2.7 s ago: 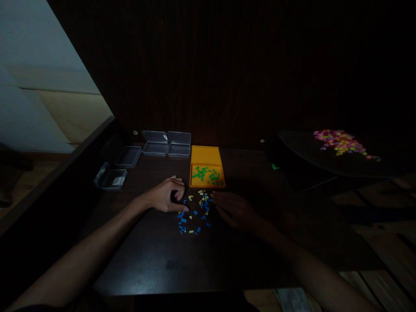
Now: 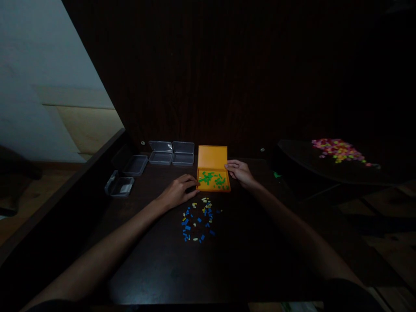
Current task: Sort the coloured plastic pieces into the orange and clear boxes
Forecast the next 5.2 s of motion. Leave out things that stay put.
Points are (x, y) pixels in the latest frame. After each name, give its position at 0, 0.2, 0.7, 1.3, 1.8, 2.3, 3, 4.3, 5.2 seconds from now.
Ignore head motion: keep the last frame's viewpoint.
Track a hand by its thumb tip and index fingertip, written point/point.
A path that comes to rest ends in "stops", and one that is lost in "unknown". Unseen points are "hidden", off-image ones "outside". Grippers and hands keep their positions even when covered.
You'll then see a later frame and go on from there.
orange hinged plastic box: (213, 170) (214, 165) (212, 159) stops
clear hinged plastic box: (183, 153) (183, 153) (183, 153) (183, 154) (185, 152) (191, 162) (186, 165) (187, 166) (199, 174)
left hand: (198, 191)/(200, 188) (201, 185)/(201, 183) (199, 175)/(199, 174) (183, 166)/(186, 158) (178, 168)/(185, 164) (186, 182)/(194, 176) (183, 179)/(174, 155) (189, 183)/(178, 155) (198, 196)/(189, 162)
right hand: (223, 166)/(226, 165) (224, 161)/(227, 159) (220, 154)/(225, 153) (226, 154)/(228, 155) (208, 162)/(206, 158) (202, 168)/(202, 151) (202, 181)/(203, 181) (201, 207)/(200, 209) (205, 180)/(200, 180)

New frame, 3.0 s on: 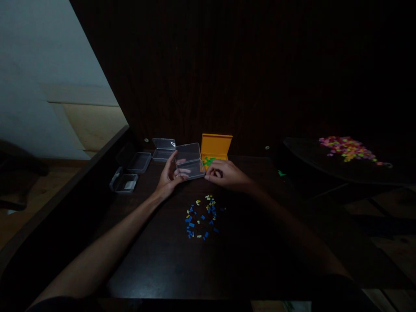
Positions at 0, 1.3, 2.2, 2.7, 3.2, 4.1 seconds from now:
clear hinged plastic box: (190, 162) (191, 163) (203, 172) (198, 170) stops
left hand: (187, 176)/(177, 152) (192, 180)/(181, 152) (202, 193)/(193, 159) (198, 189)/(189, 157) stops
right hand: (206, 178)/(207, 179) (204, 204)/(203, 206) (209, 178)/(204, 178) (209, 193)/(204, 193) (205, 214)/(197, 211) (207, 214)/(202, 213)

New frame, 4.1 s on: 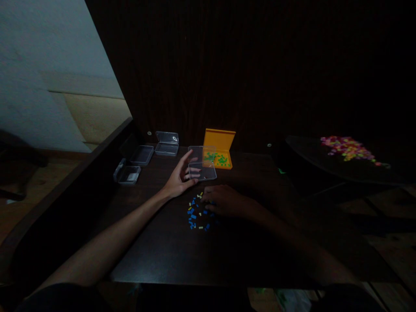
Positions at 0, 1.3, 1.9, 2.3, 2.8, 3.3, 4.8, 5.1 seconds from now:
clear hinged plastic box: (202, 164) (209, 169) (201, 163) (198, 161) (201, 164) stops
left hand: (200, 182)/(192, 151) (205, 188)/(200, 156) (199, 181)/(191, 150) (197, 179)/(188, 149) (199, 182)/(192, 151) stops
right hand: (208, 208)/(203, 207) (217, 175)/(214, 176) (223, 184)/(220, 185) (217, 193)/(214, 193) (217, 180)/(217, 178) (215, 191)/(210, 194) (216, 199)/(214, 199) (215, 201)/(213, 201)

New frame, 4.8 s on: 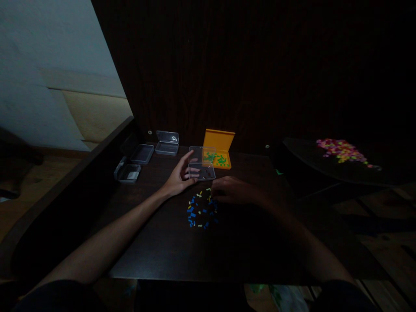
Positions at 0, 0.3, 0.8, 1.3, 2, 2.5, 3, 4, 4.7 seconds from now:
right hand: (215, 198)/(213, 198) (214, 200)/(212, 200) (214, 194)/(214, 195) (204, 172)/(201, 172) (198, 206)/(195, 204) (195, 206)/(192, 205) (198, 206)/(194, 202) (194, 204)/(195, 203) (200, 173)/(197, 173)

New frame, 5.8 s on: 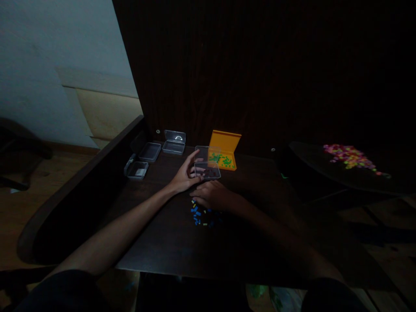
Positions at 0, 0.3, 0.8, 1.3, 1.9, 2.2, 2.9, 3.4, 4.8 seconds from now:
right hand: (194, 200)/(191, 198) (194, 199)/(194, 200) (193, 202)/(189, 201) (195, 201)/(195, 201) (214, 168)/(212, 168) (215, 168)/(211, 166) (198, 206)/(188, 211) (200, 205)/(191, 208) (202, 208)/(199, 207)

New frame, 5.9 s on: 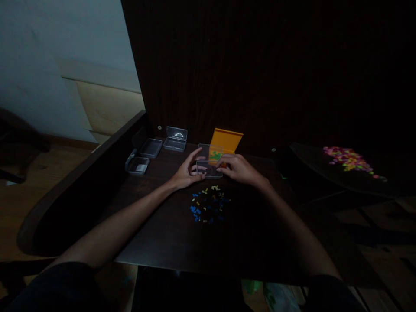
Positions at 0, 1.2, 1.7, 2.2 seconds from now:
right hand: (218, 169)/(216, 169) (207, 206)/(200, 202) (206, 202)/(204, 203) (211, 186)/(206, 185)

